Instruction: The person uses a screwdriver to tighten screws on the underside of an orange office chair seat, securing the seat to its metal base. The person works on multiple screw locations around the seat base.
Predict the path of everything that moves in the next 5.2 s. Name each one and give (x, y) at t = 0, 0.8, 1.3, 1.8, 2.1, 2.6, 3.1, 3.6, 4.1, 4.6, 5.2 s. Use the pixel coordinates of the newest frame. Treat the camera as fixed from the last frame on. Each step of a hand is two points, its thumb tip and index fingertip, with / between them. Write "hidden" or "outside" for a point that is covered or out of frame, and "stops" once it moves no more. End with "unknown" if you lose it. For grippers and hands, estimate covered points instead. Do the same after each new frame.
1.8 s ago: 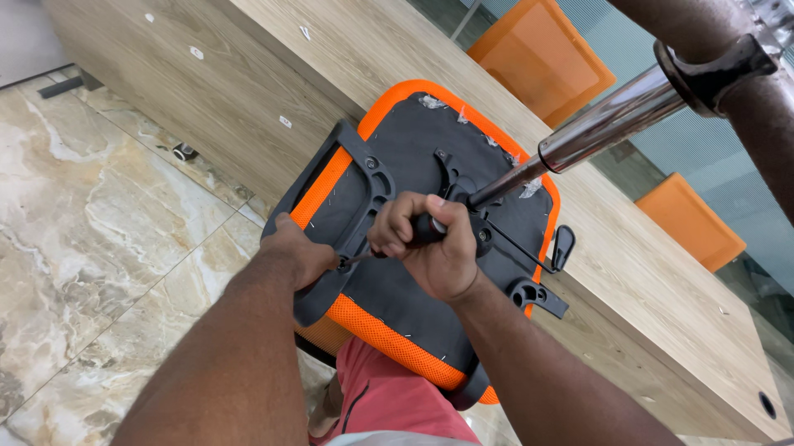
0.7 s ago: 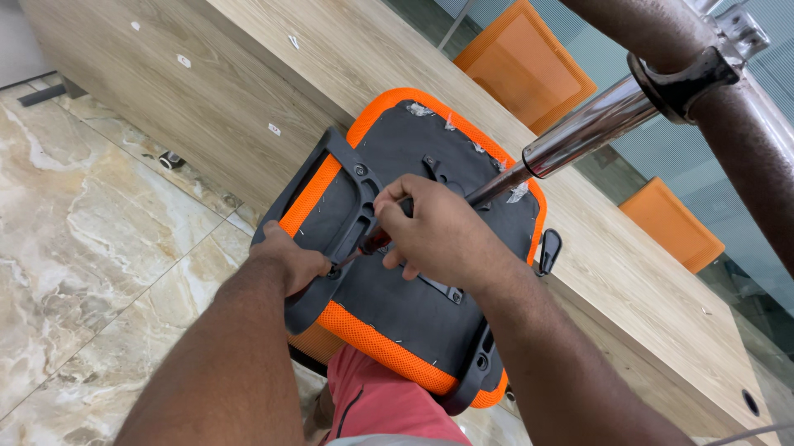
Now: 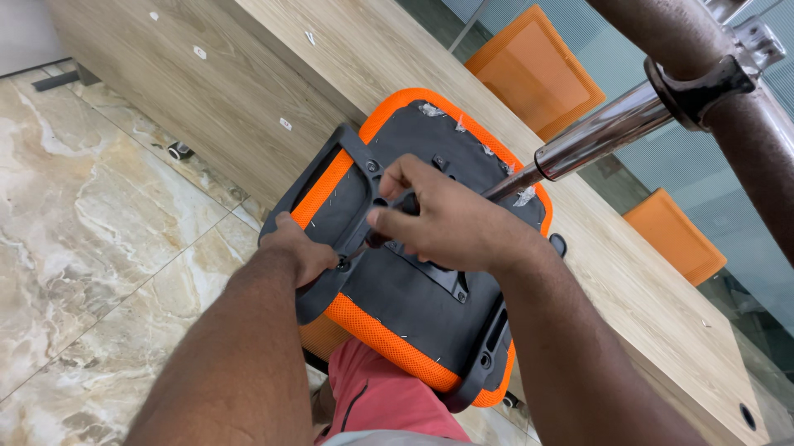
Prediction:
right hand: (382, 219)/(392, 204) (383, 207)/(399, 203) (391, 182)/(399, 190) (397, 197)/(399, 178) (397, 209)/(387, 179) (391, 203)/(390, 187) (389, 202)/(389, 187) (396, 205)/(394, 187) (399, 207)/(391, 189) (392, 207)/(390, 191) (426, 201)/(408, 182)

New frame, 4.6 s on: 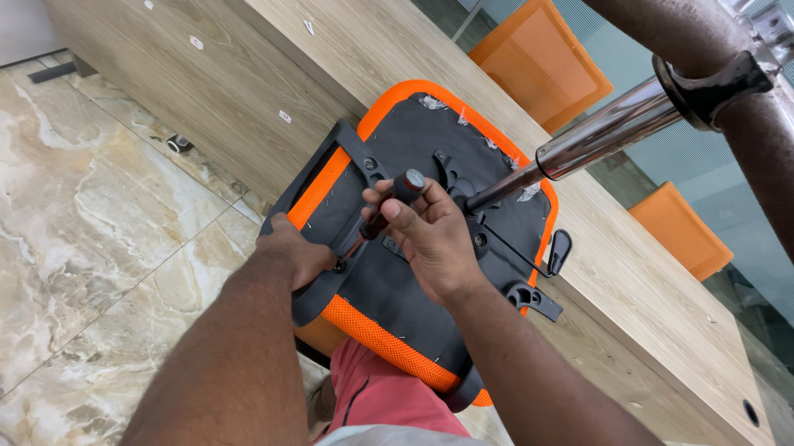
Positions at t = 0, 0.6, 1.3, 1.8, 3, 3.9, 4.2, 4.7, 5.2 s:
red and black screwdriver: (380, 221) (388, 217) (394, 221) (387, 219) (379, 223) (382, 220) (381, 218) (371, 209) (407, 261)
left hand: (330, 266)/(276, 217) (332, 267)/(277, 217) (330, 268)/(276, 220) (331, 270)/(275, 220) (331, 273)/(278, 223) (331, 268)/(278, 220) (334, 271)/(283, 218) (337, 268)/(282, 220) (335, 274)/(335, 232)
right hand: (390, 202)/(389, 185) (425, 195)/(407, 175) (409, 192)/(399, 180) (406, 193)/(403, 185) (411, 203)/(381, 191) (419, 200)/(400, 186) (390, 204)/(390, 188) (372, 209)/(374, 195) (391, 229)/(392, 247)

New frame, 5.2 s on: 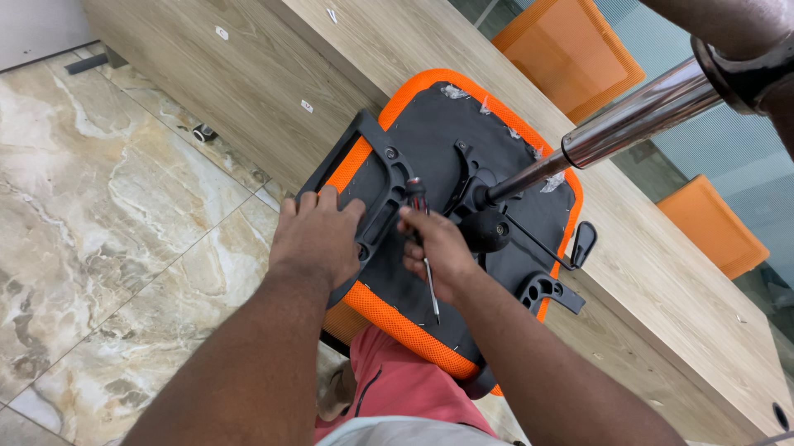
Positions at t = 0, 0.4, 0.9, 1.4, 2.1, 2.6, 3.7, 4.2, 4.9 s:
red and black screwdriver: (423, 242) (417, 278) (417, 277) (418, 276) (421, 280) (411, 268) (407, 197) (408, 203) (403, 205)
left hand: (351, 253)/(352, 211) (361, 248)/(360, 235) (364, 255)/(357, 244) (370, 249)/(360, 241) (376, 269)/(362, 249) (368, 243)/(360, 237) (349, 259)/(284, 240) (349, 260)/(289, 249) (352, 261)/(293, 251)
right hand: (407, 209)/(408, 227) (378, 250)/(390, 268) (385, 250)/(382, 262) (391, 247)/(381, 260) (396, 247)/(388, 263) (416, 225)/(399, 253) (412, 202)/(412, 173) (411, 211)/(413, 182) (384, 213)/(388, 201)

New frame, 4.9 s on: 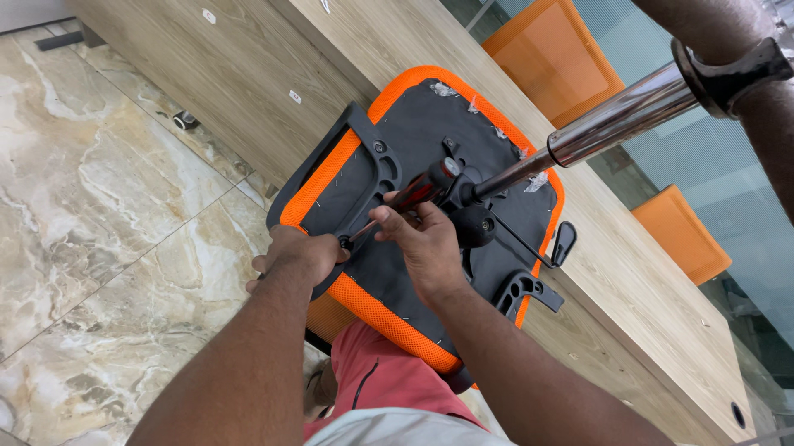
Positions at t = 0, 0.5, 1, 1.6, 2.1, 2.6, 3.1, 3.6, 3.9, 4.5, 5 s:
right hand: (382, 210)/(385, 198) (384, 215)/(378, 194) (391, 205)/(382, 189) (394, 208)/(387, 192) (389, 204)/(391, 195) (385, 203)/(378, 192) (385, 200)/(383, 190) (383, 198)/(380, 188) (388, 201)/(377, 190) (400, 191)/(377, 187) (392, 200)/(375, 190)

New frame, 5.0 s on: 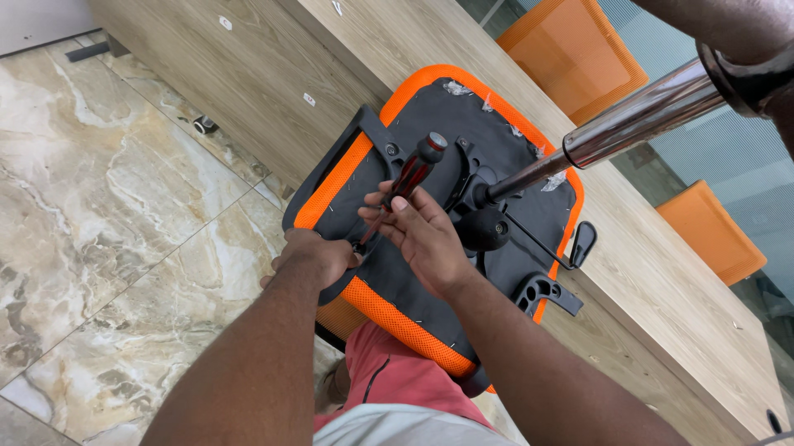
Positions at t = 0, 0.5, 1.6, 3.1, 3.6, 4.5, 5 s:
red and black screwdriver: (398, 193) (405, 197) (412, 207) (414, 202) (409, 198) (406, 192) (409, 199)
right hand: (400, 199)/(384, 189) (401, 209)/(390, 195) (396, 220)/(392, 201) (392, 209)/(398, 198) (398, 216)/(390, 197) (405, 205)/(392, 191) (397, 211)/(394, 192)

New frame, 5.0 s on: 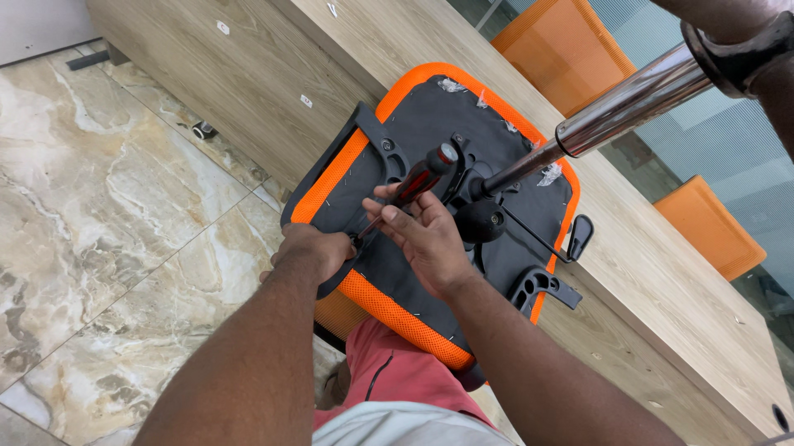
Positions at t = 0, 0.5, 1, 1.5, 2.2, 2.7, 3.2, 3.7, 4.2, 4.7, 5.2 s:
red and black screwdriver: (402, 196) (402, 195) (403, 189) (408, 188) (399, 183) (398, 182) (390, 180) (402, 188) (411, 217) (411, 202) (416, 205)
left hand: (351, 255)/(294, 242) (352, 254)/(292, 241) (352, 251)/(298, 242) (350, 252)/(294, 244) (352, 252)/(298, 242) (350, 250)/(297, 245) (350, 251)/(296, 244) (356, 247)/(283, 224) (350, 248)/(352, 237) (364, 260)/(356, 242) (355, 263)/(351, 245)
right hand: (390, 209)/(386, 190) (388, 208)/(384, 191) (389, 201)/(392, 191) (388, 197)/(386, 185) (387, 198)/(382, 183) (389, 190)/(382, 180) (390, 196)/(377, 186) (397, 197)/(385, 186) (411, 210)/(399, 219) (414, 197)/(399, 202) (417, 198)/(404, 205)

